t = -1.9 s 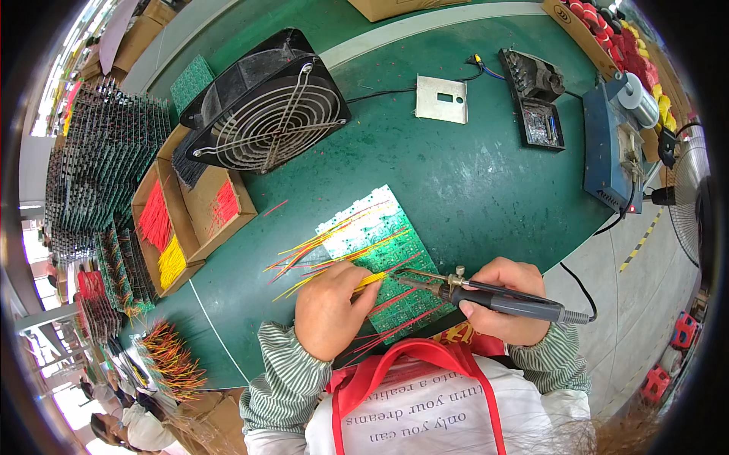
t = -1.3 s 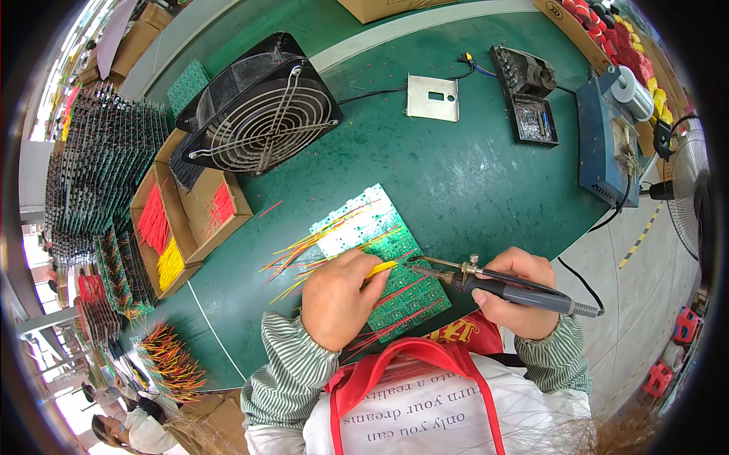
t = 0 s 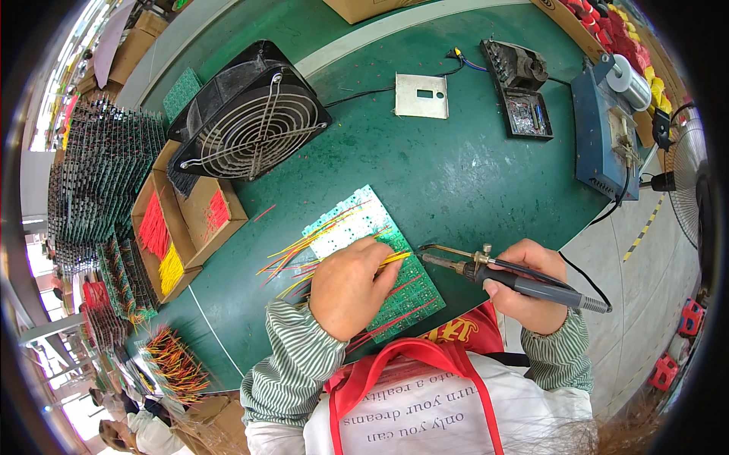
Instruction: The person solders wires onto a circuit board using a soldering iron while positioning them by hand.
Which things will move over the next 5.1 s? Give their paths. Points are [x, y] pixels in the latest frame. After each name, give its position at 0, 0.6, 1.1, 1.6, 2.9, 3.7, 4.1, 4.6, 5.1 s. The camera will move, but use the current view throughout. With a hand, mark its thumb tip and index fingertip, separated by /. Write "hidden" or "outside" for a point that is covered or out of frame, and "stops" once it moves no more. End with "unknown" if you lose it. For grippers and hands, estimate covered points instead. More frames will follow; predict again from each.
grey soldering iron: [519, 282] [524, 282] [506, 323] [474, 330] [494, 321] [513, 313] [510, 311] [529, 310] [526, 304]
bunch of yellow wires: [393, 258] [394, 257] [292, 313] [352, 309] [364, 304] [383, 297] [386, 292] [347, 277] [403, 283]
left hand: [397, 266]/[386, 261] [396, 265]/[384, 261] [296, 316]/[291, 311] [362, 315]/[353, 310] [373, 308]/[362, 306] [388, 301]/[380, 297] [391, 298]/[384, 293] [342, 282]/[336, 279] [408, 287]/[400, 282]
right hand: [488, 288]/[498, 269] [494, 285]/[505, 270] [471, 330]/[485, 314] [444, 335]/[454, 319] [462, 325]/[472, 312] [481, 318]/[494, 304] [478, 315]/[490, 303] [498, 313]/[509, 298] [496, 306]/[507, 294]

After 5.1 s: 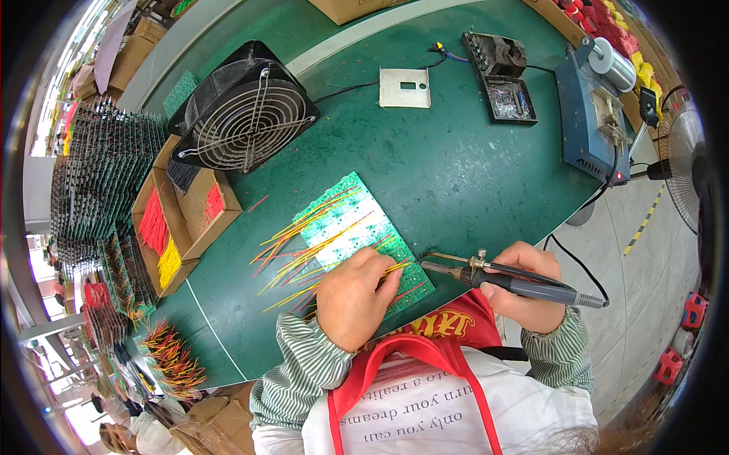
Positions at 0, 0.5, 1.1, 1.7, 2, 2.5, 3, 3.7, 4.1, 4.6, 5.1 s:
grey soldering iron: [516, 284] [527, 296] [486, 341] [475, 333] [484, 333] [497, 326] [498, 324] [509, 317] [520, 309] [505, 281] [449, 281]
bunch of yellow wires: [392, 268] [351, 262] [356, 320] [358, 318] [319, 310] [376, 310] [377, 310] [402, 298] [399, 293] hidden hidden
left hand: [397, 273]/[389, 268] [346, 274]/[344, 267] [364, 323]/[359, 318] [367, 322]/[360, 317] [314, 317]/[311, 311] [383, 313]/[375, 310] [379, 312]/[374, 310] [398, 305]/[395, 302] [395, 302]/[391, 300] [177, 258]/[174, 258] [167, 246]/[163, 245]
right hand: [485, 288]/[496, 275] [496, 298]/[508, 283] [455, 349]/[465, 333] [443, 341]/[452, 324] [455, 340]/[464, 324] [467, 331]/[476, 316] [468, 330]/[477, 314] [480, 322]/[489, 307] [488, 313]/[498, 298] [478, 287]/[487, 270] [434, 299]/[441, 271]

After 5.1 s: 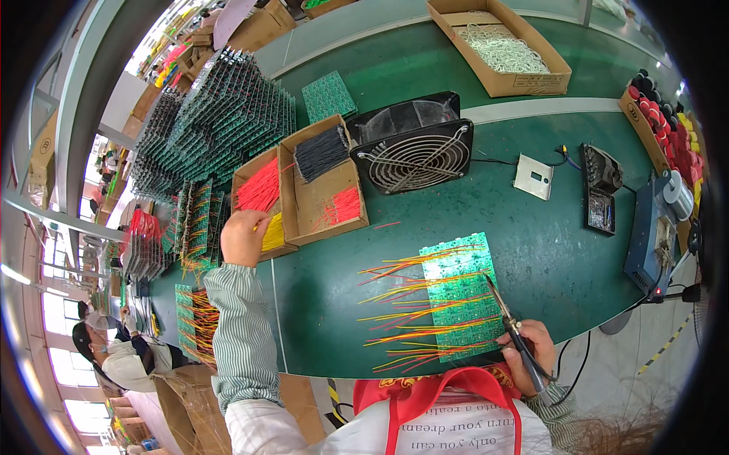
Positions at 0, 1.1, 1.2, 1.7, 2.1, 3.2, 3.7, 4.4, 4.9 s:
grey soldering iron: [519, 341] [564, 369] [563, 370] [566, 368] [565, 347] hidden hidden hidden [550, 306]
single yellow wire: [257, 226] [485, 331] [484, 332] [484, 331] [465, 336] hidden hidden hidden hidden
left hand: [266, 221]/[263, 218] [479, 336]/[477, 331] [479, 337]/[476, 332] [479, 336]/[477, 332] [447, 342]/[447, 336] [346, 157]/[347, 156] [335, 162]/[335, 160] [346, 192]/[345, 189] [337, 274]/[336, 268]
right hand: [502, 353]/[518, 331] [541, 368]/[553, 357] [540, 367]/[552, 356] [542, 366]/[555, 356] [542, 345]/[554, 335] [549, 275]/[558, 269] [546, 280]/[553, 273] [557, 306]/[563, 291] [531, 308]/[543, 296]

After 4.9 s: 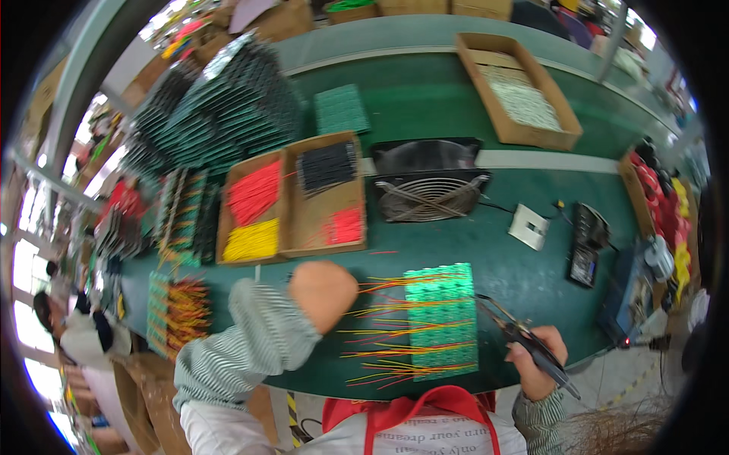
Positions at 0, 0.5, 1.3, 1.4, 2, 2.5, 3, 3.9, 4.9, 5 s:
grey soldering iron: [533, 348] [522, 340] [498, 332] [498, 332] [512, 332] [522, 332] [518, 330] [531, 329] [539, 328] [542, 330]
bunch of black wires: hidden [404, 282] [398, 297] [397, 297] [401, 295] [429, 292] [416, 294] [434, 287] [403, 246] [426, 267]
left hand: [331, 290]/[331, 285] [410, 287]/[406, 280] [407, 304]/[402, 298] [407, 304]/[402, 298] [408, 303]/[403, 296] [424, 299]/[419, 292] [425, 300]/[419, 290] [428, 287]/[425, 279] [406, 257]/[403, 252] [424, 271]/[422, 264]
right hand: [515, 348]/[527, 338] [497, 337]/[509, 325] [472, 330]/[481, 320] [471, 331]/[481, 319] [484, 331]/[496, 321] [499, 334]/[508, 326] [491, 327]/[500, 317] [505, 325]/[513, 317] [516, 324]/[524, 317] [518, 324]/[525, 317]

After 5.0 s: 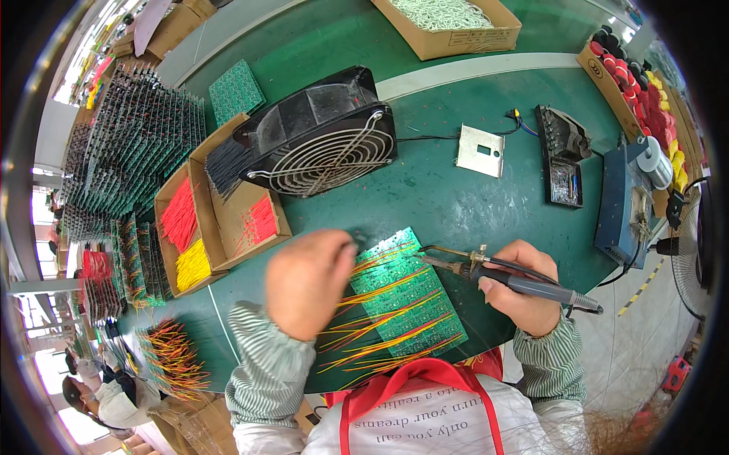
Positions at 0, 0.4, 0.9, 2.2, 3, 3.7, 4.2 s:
grey soldering iron: [517, 283] [519, 278] [514, 277] [468, 320] [489, 315] [504, 314] [506, 309]
bunch of black wires: [349, 243] [387, 252] hidden [347, 306] [366, 299] [345, 282] [386, 286]
left hand: [348, 249]/[342, 241] [395, 257]/[387, 249] unknown
right hand: [483, 283]/[492, 271] [484, 279]/[493, 265] [481, 278]/[490, 263] [438, 325]/[447, 310] [460, 318]/[467, 304] [473, 317]/[484, 303] [476, 310]/[485, 295]

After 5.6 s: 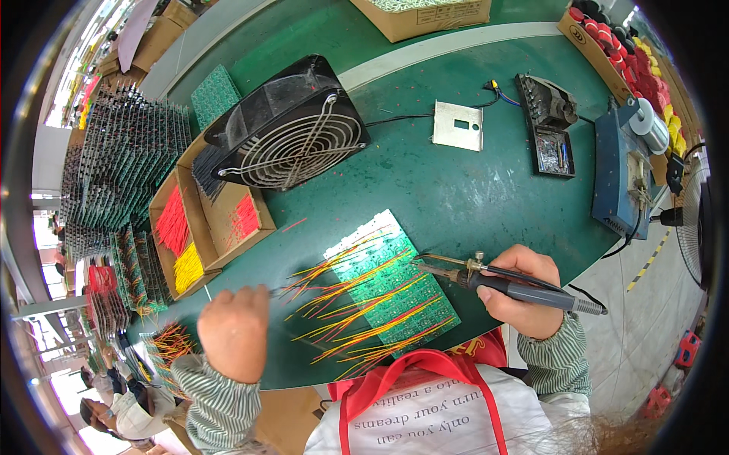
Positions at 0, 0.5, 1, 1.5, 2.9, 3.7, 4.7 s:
grey soldering iron: [516, 290] [512, 295] [497, 291] [499, 287] [526, 281] [498, 328] [470, 324]
bunch of black wires: [273, 292] [267, 275] [365, 273] [365, 273] [385, 261] [351, 311] [352, 314]
left hand: [264, 310]/[265, 300] [268, 289]/[266, 283] [374, 277]/[368, 269] [374, 278]/[367, 270] [398, 264]/[388, 259] [361, 314]/[355, 309] [362, 317]/[355, 312]
right hand: [483, 293]/[492, 277] [479, 297]/[490, 282] [464, 293]/[473, 279] [467, 289]/[478, 275] [486, 284]/[497, 268] [461, 333]/[473, 318] [441, 331]/[450, 315]

